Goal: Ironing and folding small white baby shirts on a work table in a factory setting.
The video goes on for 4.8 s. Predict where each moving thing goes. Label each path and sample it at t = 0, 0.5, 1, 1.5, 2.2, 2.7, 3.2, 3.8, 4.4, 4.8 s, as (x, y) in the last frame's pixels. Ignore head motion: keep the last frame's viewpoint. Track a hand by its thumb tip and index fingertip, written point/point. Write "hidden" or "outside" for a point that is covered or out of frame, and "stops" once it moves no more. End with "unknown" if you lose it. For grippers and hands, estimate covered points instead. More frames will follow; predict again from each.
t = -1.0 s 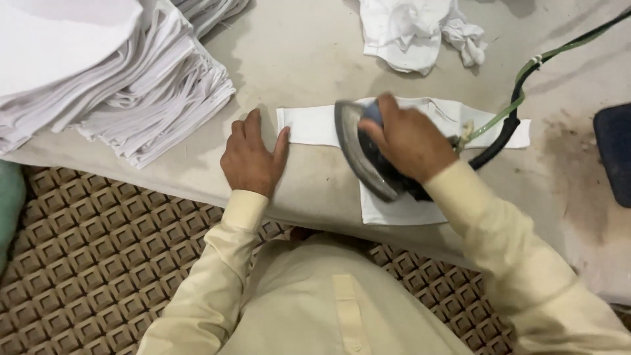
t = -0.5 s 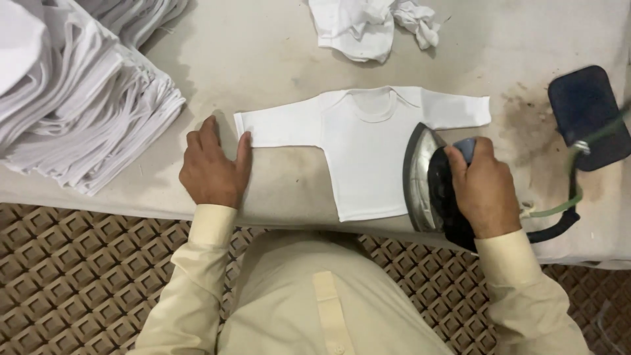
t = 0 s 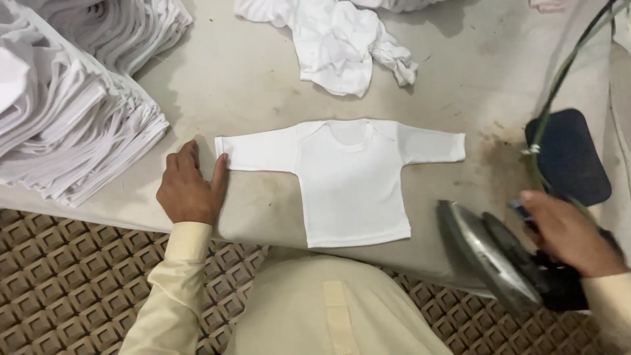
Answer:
steam iron with blue handle: (513, 258) (557, 165) hidden hidden (551, 168) stops
white long-sleeved baby shirt: (352, 184) (352, 184) (224, 198) outside stops
white long-sleeved baby shirt: (333, 44) (333, 44) (333, 44) (333, 44) (333, 44) (325, 39) (291, 119) (263, 165) (255, 200) (304, 159)
left hand: (224, 156)/(192, 145) (226, 141)/(195, 142) outside outside (95, 221)/(82, 224) (195, 223)/(198, 217) (234, 231)/(237, 217) (223, 225)/(224, 213) (174, 250)/(177, 238) (163, 211)/(170, 201)
right hand: (530, 199)/(521, 208) (552, 132)/(575, 125) (372, 145)/(371, 137) outside (296, 162)/(292, 143) (324, 39)/(327, 36) (312, 161)/(316, 139) (294, 211)/(292, 201) (315, 248)/(310, 230) (399, 227)/(398, 221)

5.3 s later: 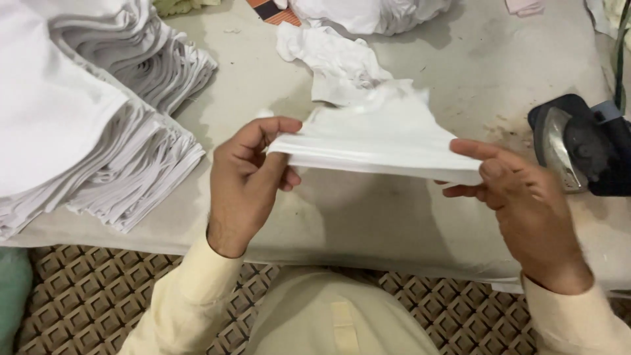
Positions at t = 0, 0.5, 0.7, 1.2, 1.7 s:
white long-sleeved baby shirt: (375, 133) (368, 199) stops
left hand: (287, 147)/(299, 131) (333, 232)/(333, 226) (320, 132)/(312, 126) (285, 165)/(271, 160) (275, 150)/(274, 154)
right hand: (475, 162)/(451, 146) (431, 234)/(423, 224) (424, 147)/(420, 125) (405, 165)/(397, 157) (355, 144)/(354, 141)

